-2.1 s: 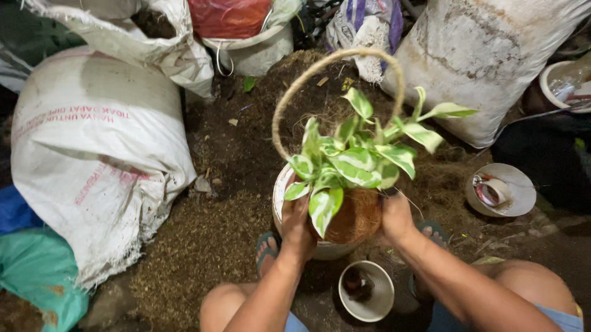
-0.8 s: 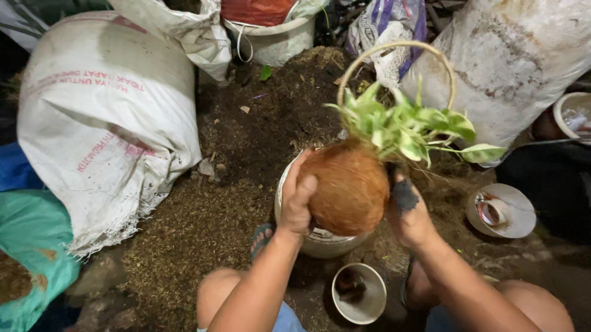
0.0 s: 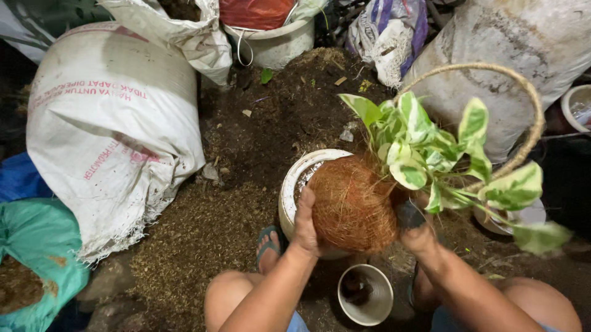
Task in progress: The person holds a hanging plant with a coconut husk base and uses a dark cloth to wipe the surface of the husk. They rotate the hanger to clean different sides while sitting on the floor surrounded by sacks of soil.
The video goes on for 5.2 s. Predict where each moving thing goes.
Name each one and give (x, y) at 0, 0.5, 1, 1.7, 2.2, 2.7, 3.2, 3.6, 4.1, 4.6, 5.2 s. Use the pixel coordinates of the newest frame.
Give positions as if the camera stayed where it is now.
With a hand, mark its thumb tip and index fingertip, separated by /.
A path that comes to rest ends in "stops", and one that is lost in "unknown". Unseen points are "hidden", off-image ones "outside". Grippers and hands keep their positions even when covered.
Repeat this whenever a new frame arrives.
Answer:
variegated plant in coconut husk hanger: (371, 189) (363, 191) (368, 192) (355, 187) (360, 197) (353, 181) (338, 193) (363, 196) (357, 195) (363, 188) (372, 169)
left hand: (303, 191)/(338, 182) (330, 183)/(321, 165) (357, 194)/(326, 157) (348, 202)/(332, 165) (359, 194)/(351, 176) unknown
right hand: (400, 206)/(400, 187) (411, 213)/(402, 196) (391, 202)/(389, 183) (381, 201)/(379, 172) (381, 197)/(375, 174) (361, 206)/(370, 183) (367, 211)/(372, 189) (390, 192)/(371, 179) (376, 191)/(363, 175) (382, 189)/(368, 173) (408, 178)/(383, 160)

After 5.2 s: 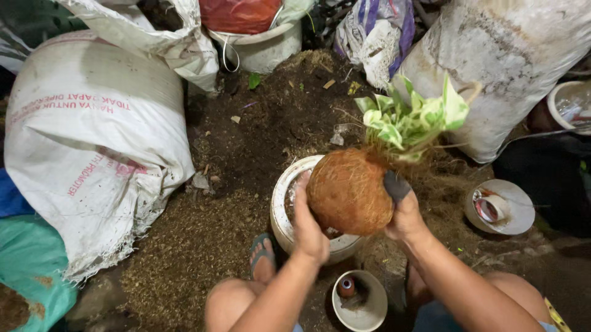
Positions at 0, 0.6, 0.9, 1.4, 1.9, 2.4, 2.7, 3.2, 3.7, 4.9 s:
variegated plant in coconut husk hanger: (362, 177) (365, 196) (363, 193) (368, 194) (356, 179) (367, 197) (362, 193) (366, 208) (368, 188) (363, 210)
left hand: (293, 186)/(310, 171) (277, 191)/(315, 165) (280, 192)/(315, 167) (288, 200)/(309, 164) (301, 192)/(326, 172) (309, 186)/(339, 174) (298, 196)/(322, 168) (305, 185)/(338, 174) (308, 180)/(332, 165) (311, 186)/(339, 182)
right hand: (398, 186)/(373, 167) (389, 219)/(389, 200) (399, 217)/(387, 193) (397, 210)/(380, 191) (395, 200)/(378, 181) unknown

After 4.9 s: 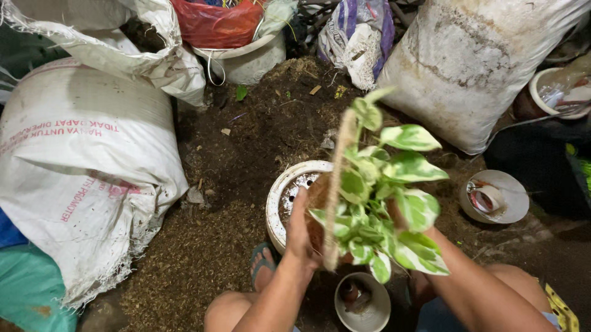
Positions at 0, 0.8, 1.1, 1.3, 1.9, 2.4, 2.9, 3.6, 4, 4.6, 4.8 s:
variegated plant in coconut husk hanger: (353, 212) (348, 207) (342, 193) (349, 198) (345, 193) (347, 205) (349, 195) (356, 187) (331, 192) (341, 176) (338, 190)
left hand: (299, 193)/(327, 186) (298, 191)/(327, 188) (295, 189)/(318, 180) (287, 184)/(322, 178) (297, 193)/(324, 182) (285, 191)/(334, 181) (283, 193)/(326, 180) (283, 194)/(328, 172) (272, 195)/(305, 176) (267, 201)/(311, 174) (264, 191)/(318, 172)

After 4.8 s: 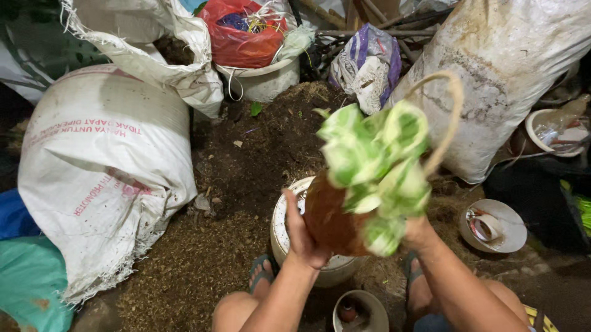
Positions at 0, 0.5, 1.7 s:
variegated plant in coconut husk hanger: (354, 198) (349, 202) (365, 215)
left hand: (285, 193)/(335, 181) (295, 198)/(329, 178) (314, 198)/(328, 184)
right hand: (383, 219)/(374, 190) (392, 210)/(379, 183) (393, 204)/(363, 192)

